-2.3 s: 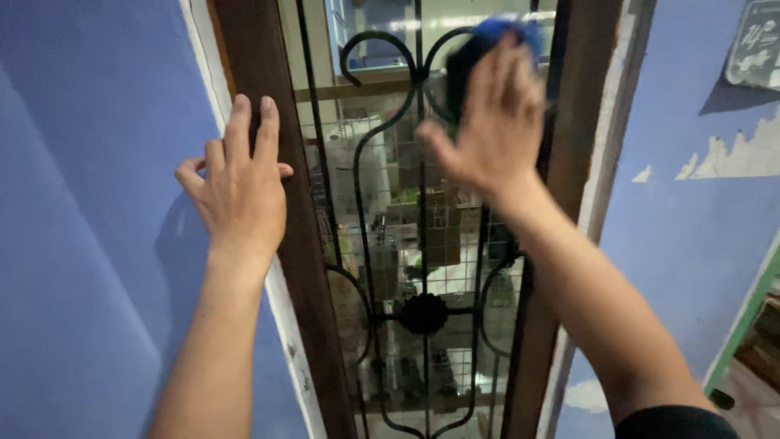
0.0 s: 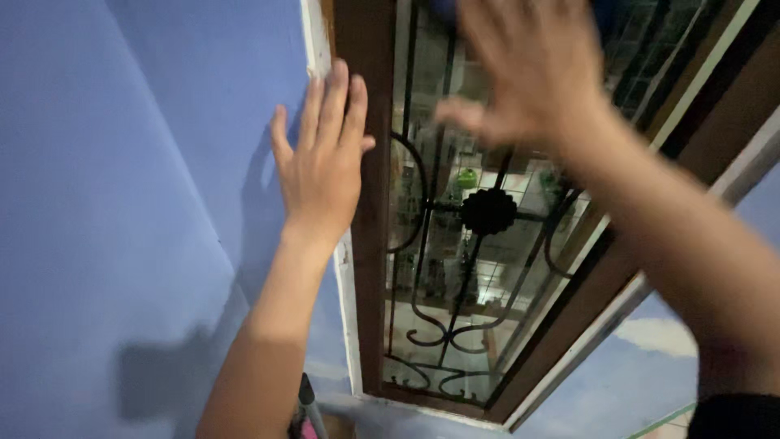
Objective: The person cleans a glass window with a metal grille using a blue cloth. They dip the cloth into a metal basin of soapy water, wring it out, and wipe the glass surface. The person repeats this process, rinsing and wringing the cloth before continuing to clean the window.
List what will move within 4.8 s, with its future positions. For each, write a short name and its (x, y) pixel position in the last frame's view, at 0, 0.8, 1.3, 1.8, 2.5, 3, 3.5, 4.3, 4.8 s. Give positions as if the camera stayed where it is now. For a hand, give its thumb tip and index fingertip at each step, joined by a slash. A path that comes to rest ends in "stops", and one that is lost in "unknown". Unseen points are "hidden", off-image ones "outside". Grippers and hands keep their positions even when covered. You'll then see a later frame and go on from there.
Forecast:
blue cleaning cloth: hidden (451, 133) (406, 359) (491, 144) (396, 384) (418, 269) (378, 390) (441, 224) (432, 405)
left hand: (368, 137)/(358, 81) (361, 222)/(354, 182) (361, 247)/(358, 211) (355, 243)/(354, 210) (356, 238)/(354, 213) (345, 265)/(341, 235) (330, 292)/(330, 267) (344, 296)/(340, 270) (347, 294)/(341, 268)

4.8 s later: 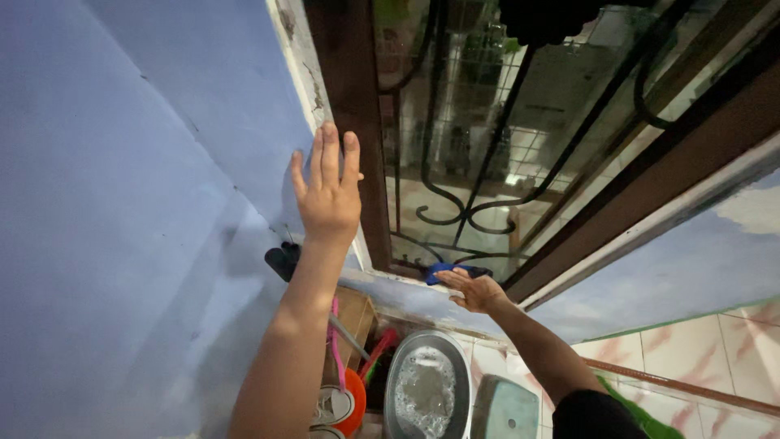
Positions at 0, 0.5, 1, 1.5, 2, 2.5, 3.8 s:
blue cleaning cloth: (451, 273) (534, 71) (513, 219) (484, 289) (658, 58) (526, 233) outside
left hand: (359, 168)/(349, 136) (362, 180)/(357, 148) (361, 178)/(353, 147) (361, 176)/(354, 152) (365, 177)/(357, 146) stops
right hand: (452, 300)/(437, 273) (469, 161)/(491, 77) (454, 220)/(508, 227) (458, 258)/(486, 271) (519, 67)/(645, 52) (462, 220)/(521, 221) (527, 45)/outside

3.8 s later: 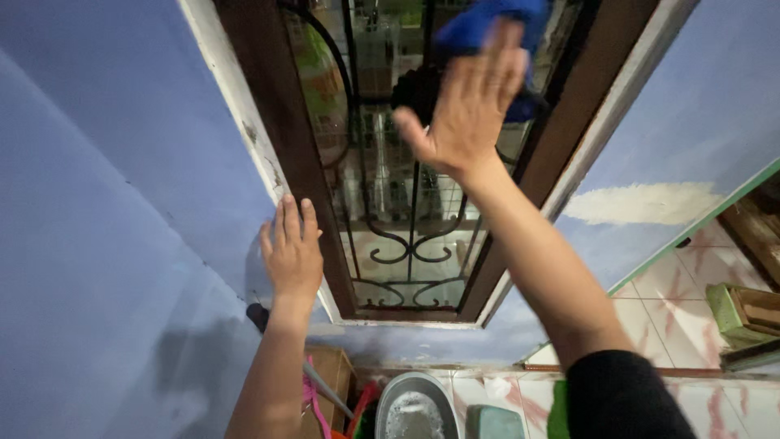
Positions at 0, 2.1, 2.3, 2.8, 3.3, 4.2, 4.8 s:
blue cleaning cloth: (490, 49) hidden hidden hidden hidden (363, 191) (364, 291)
left hand: (316, 231)/(307, 203) (232, 37)/outside (219, 24)/outside (198, 15)/outside (252, 64)/(211, 8) (301, 210)/(290, 181) (298, 223)/(282, 200)
right hand: (412, 109)/(482, 39) (310, 30)/outside outside unknown

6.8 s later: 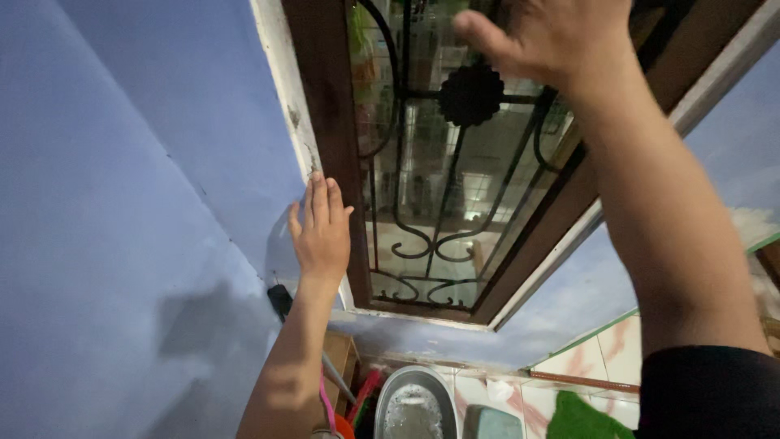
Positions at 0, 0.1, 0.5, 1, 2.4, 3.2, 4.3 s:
blue cleaning cloth: hidden hidden (457, 274) (560, 58) (469, 311) (683, 9) outside
left hand: (349, 207)/(331, 180) (350, 206)/(330, 179) (352, 209)/(333, 181) (346, 208)/(332, 181) (353, 201)/(336, 179) (357, 188)/(337, 163) outside

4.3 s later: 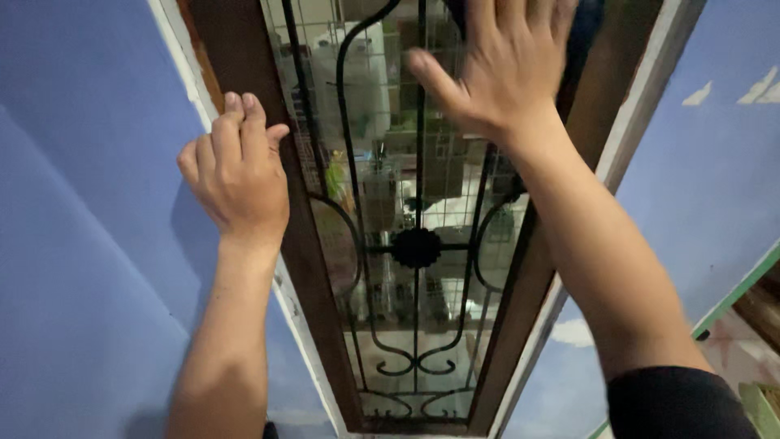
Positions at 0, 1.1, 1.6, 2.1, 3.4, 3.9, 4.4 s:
blue cleaning cloth: (536, 24) hidden hidden outside outside (353, 267) (402, 361)
left hand: (278, 126)/(250, 104) (276, 88)/outside (242, 56)/outside (252, 61)/outside (260, 92)/(238, 29) (275, 137)/(257, 91) (317, 248)/(303, 211)

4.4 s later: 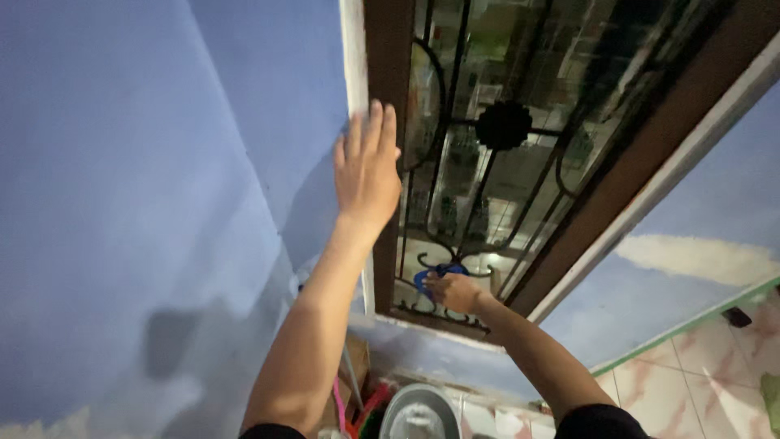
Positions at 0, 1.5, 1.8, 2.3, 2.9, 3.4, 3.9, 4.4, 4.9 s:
blue cleaning cloth: (436, 279) outside outside outside outside stops
left hand: (393, 151)/(386, 108) outside outside outside outside outside outside outside outside
right hand: (439, 299)/(431, 290) (507, 426)/(501, 425) outside (430, 436)/(429, 434) outside outside outside outside outside

